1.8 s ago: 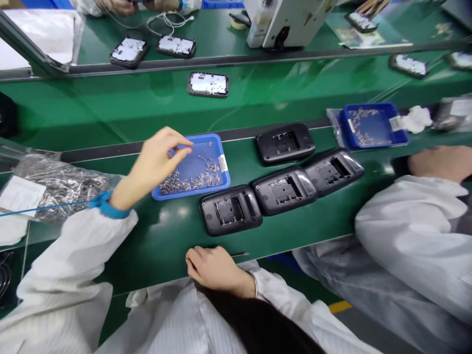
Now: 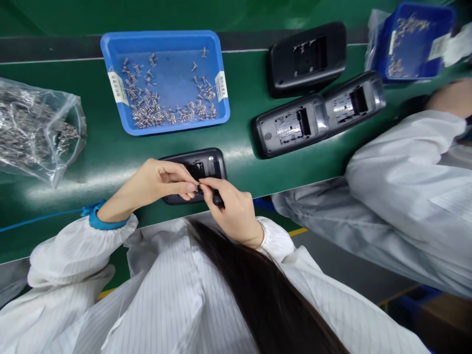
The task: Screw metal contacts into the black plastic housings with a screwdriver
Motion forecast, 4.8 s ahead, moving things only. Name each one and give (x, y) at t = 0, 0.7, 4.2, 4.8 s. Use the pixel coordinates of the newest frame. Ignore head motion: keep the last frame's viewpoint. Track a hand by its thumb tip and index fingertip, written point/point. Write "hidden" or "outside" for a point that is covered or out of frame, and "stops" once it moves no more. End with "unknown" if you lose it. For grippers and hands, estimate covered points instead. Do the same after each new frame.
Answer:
black plastic housing: (193, 176) (196, 177) outside outside
black-handled screwdriver: (215, 196) (199, 211) (227, 179) (228, 179)
left hand: (197, 189)/(195, 190) (197, 163)/(198, 164) outside (122, 62)/(122, 69)
right hand: (204, 191)/(202, 182) (193, 206)/(186, 196) (186, 177)/(194, 185) (186, 175)/(193, 185)

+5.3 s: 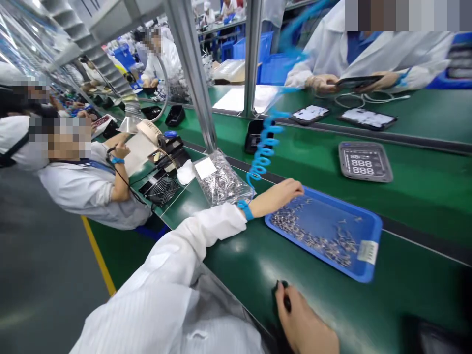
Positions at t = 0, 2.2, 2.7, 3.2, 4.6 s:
black plastic housing: (439, 337) (439, 337) (439, 337) (439, 337) (277, 285)
black-handled screwdriver: (286, 301) (361, 229) (356, 245) hidden (257, 311)
left hand: (304, 196)/(305, 198) (339, 214)/(337, 205) (338, 233)/(336, 232) (319, 320)/(321, 311) (288, 275)/(288, 276)
right hand: (284, 290)/(287, 299) (347, 219)/(347, 215) (337, 232)/(344, 228) unknown

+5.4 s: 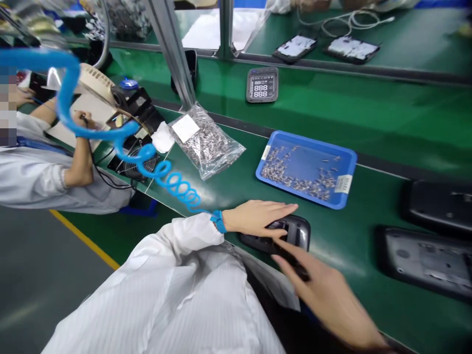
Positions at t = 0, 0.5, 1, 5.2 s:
black-handled screwdriver: (294, 263) (315, 254) (341, 243) hidden
left hand: (289, 234)/(299, 208) (296, 235)/(304, 208) (293, 223)/(305, 207) unknown

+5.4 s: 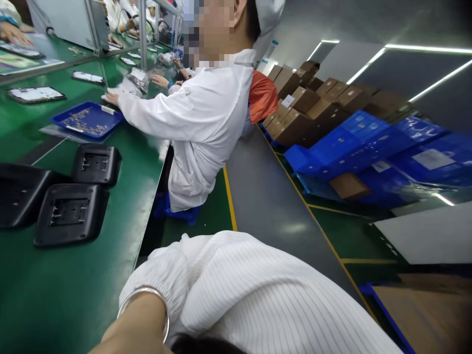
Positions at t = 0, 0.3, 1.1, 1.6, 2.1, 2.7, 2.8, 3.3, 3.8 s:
black plastic housing: (70, 213) (70, 213) (70, 213) (70, 213) (69, 243) (84, 255) outside outside outside
black-handled screwdriver: hidden hidden outside outside (70, 271) (96, 275) outside outside outside

